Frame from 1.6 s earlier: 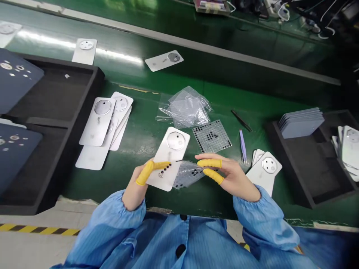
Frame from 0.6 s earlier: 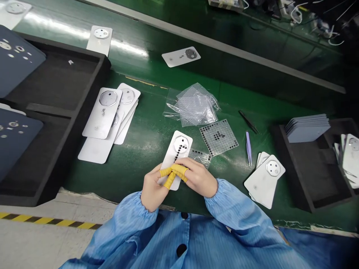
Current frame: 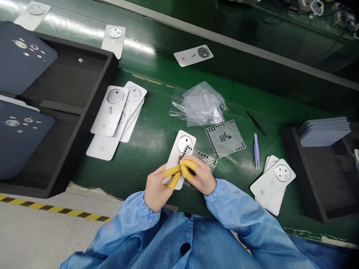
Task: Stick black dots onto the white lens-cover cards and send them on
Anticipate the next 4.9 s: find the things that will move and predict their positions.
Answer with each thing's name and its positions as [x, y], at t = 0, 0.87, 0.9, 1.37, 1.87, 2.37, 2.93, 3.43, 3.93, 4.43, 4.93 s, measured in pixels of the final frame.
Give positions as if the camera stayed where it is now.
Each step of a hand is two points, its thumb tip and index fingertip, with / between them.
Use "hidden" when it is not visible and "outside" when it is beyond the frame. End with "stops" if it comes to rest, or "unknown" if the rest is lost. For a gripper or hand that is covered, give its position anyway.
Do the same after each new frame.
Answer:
white lens-cover card: [180, 158] [180, 170] [181, 170] [183, 170] [181, 168] [185, 177] [181, 179] [179, 180] [176, 185] [174, 190] [171, 188]
clear sheet of black dots: [199, 166] [203, 156] [203, 156] [203, 156] [203, 156] [203, 156] [203, 156] [203, 156] [195, 164] [200, 162] [199, 162]
left hand: [180, 175]/[183, 169] [190, 193]/[175, 156] [189, 193]/[174, 155] [186, 190]/[174, 156] [186, 189]/[177, 157] [187, 190]/[184, 160] [186, 176]/[187, 174] [188, 183]/[189, 177] unknown
right hand: [183, 169]/[178, 164] [191, 180]/[180, 166] [190, 181]/[180, 168] [191, 179]/[182, 165] [189, 179]/[181, 163] [202, 164]/[207, 149] [196, 170]/[201, 157] [194, 173]/[201, 161] [193, 173]/[192, 160] [197, 174]/[192, 165] [187, 165]/[184, 163]

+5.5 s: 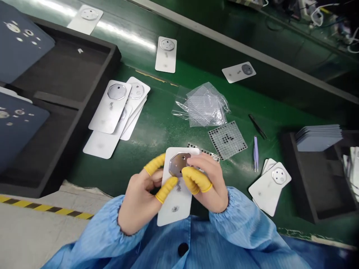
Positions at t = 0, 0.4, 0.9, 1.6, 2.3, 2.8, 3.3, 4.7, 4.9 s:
white lens-cover card: [177, 186] [183, 184] [183, 181] [189, 185] [194, 185] [270, 188] [272, 186] stops
white lens-cover card: [239, 72] [239, 72] [239, 72] [239, 72] [239, 72] [289, 78] [277, 63] [188, 154] [191, 155]
clear sheet of black dots: [203, 155] [203, 155] [203, 155] [203, 155] [203, 155] [203, 155] [203, 155] [206, 170] [205, 171]
left hand: [174, 182]/[170, 153] [180, 186]/[185, 174] [182, 184]/[183, 179] [189, 176]/[191, 169] [203, 181]/[198, 177] [280, 87]/[279, 74] [262, 67]/[255, 69] [184, 173]/[187, 168] [184, 172]/[188, 170]
right hand: [193, 176]/[188, 164] [191, 192]/[182, 178] [192, 191]/[182, 176] [198, 170]/[206, 140] [219, 183]/[220, 154] [284, 180]/[307, 173] [217, 173]/[219, 164] [194, 170]/[190, 164] [192, 170]/[188, 165]

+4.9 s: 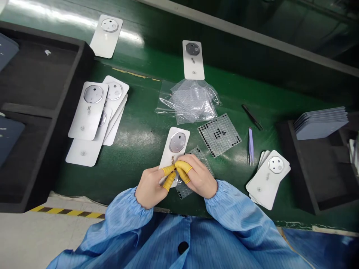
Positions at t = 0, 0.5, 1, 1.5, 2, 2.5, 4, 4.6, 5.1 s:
white lens-cover card: [174, 156] [151, 152] [177, 163] [177, 162] [183, 166] [180, 178] [163, 185] [171, 192] [164, 179]
clear sheet of black dots: [191, 172] [183, 174] hidden hidden hidden [196, 151] [188, 168] [188, 178] [182, 174]
left hand: [172, 174]/[177, 170] [154, 169]/[134, 144] [179, 185]/[164, 159] [175, 182]/[170, 156] [182, 184]/[168, 151] [178, 170]/[174, 155] [161, 176]/[167, 171] [173, 179]/[178, 173] [164, 169]/[169, 162]
right hand: [179, 171]/[174, 167] [188, 166]/[184, 161] [179, 178]/[170, 163] [179, 179]/[169, 160] [191, 171]/[187, 157] [180, 170]/[174, 163] [190, 178]/[185, 170] [183, 174]/[173, 166] [190, 156]/[184, 155]

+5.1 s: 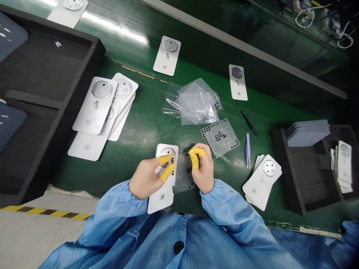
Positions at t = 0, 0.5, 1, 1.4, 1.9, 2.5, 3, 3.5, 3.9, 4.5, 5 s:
white lens-cover card: [164, 179] [175, 183] [178, 181] [177, 181] [182, 185] [178, 189] [181, 186] [194, 180] [288, 188] [264, 180] [264, 180]
white lens-cover card: [238, 82] [238, 82] [238, 82] [238, 82] [238, 82] [238, 82] [238, 82] [238, 82] [238, 82] [296, 84] [139, 165]
left hand: [169, 167]/[173, 160] [176, 182]/[177, 165] [177, 183]/[184, 175] [175, 184]/[175, 183] [184, 180]/[186, 166] [183, 177]/[184, 174] [182, 174]/[185, 176] [191, 177]/[188, 176] [184, 160]/[183, 152] [184, 155]/[183, 147] [145, 152]/[144, 142]
right hand: [194, 156]/[189, 155] [181, 171]/[170, 166] [184, 190]/[173, 170] [185, 186]/[172, 166] [200, 167]/[204, 145] [189, 173]/[199, 144] [184, 175]/[196, 142] [206, 175]/[213, 150] [281, 157]/[293, 148] [271, 96]/[278, 90] [189, 179]/[183, 169]

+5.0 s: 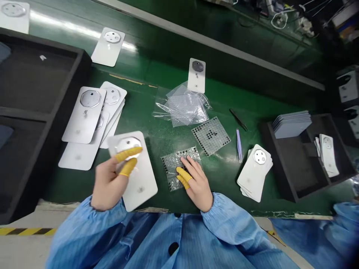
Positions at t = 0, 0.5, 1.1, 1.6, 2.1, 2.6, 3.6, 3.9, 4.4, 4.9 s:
white lens-cover card: [134, 170] [164, 188] [165, 184] [166, 178] [169, 176] [124, 157] [166, 178] [172, 183] [171, 182] hidden
clear sheet of black dots: [181, 168] [186, 166] [185, 166] [189, 154] [189, 154] [189, 154] [190, 158] [184, 162] [185, 165] [183, 166]
left hand: [137, 156]/[136, 146] [176, 173]/[177, 173] [169, 173]/[173, 169] [166, 178]/[162, 157] [166, 183]/[167, 161] [123, 157]/[75, 135] [172, 167]/[172, 163] [179, 171]/[182, 167] [171, 173]/[179, 171] unknown
right hand: [184, 178]/[177, 169] [196, 179]/[185, 172] [184, 161]/[179, 160] [175, 175]/[168, 165] [176, 183]/[168, 169] [182, 175]/[185, 156] [187, 168]/[181, 161] [184, 173]/[178, 164] [181, 170]/[175, 165] [184, 159]/[181, 157]

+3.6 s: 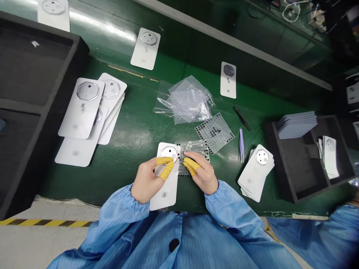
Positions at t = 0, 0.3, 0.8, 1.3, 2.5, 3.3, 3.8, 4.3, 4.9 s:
white lens-cover card: [166, 176] [172, 182] [171, 181] hidden [173, 178] [176, 182] [257, 173] stops
white lens-cover card: [228, 80] [228, 80] [228, 80] [228, 80] [228, 80] [228, 80] [228, 80] [300, 61] [151, 176]
clear sheet of black dots: [192, 158] [186, 161] [187, 165] [185, 166] [188, 165] [188, 165] [188, 165] [188, 165] [189, 158]
left hand: [173, 166]/[173, 162] [181, 171]/[183, 166] [172, 172]/[180, 170] unknown
right hand: [189, 167]/[183, 160] [185, 172]/[180, 164] [182, 169]/[177, 165] [186, 158]/[183, 157] [179, 180]/[170, 161] [188, 173]/[197, 151] [270, 139]/[274, 130] [271, 84]/[262, 94] [186, 170]/[182, 164]

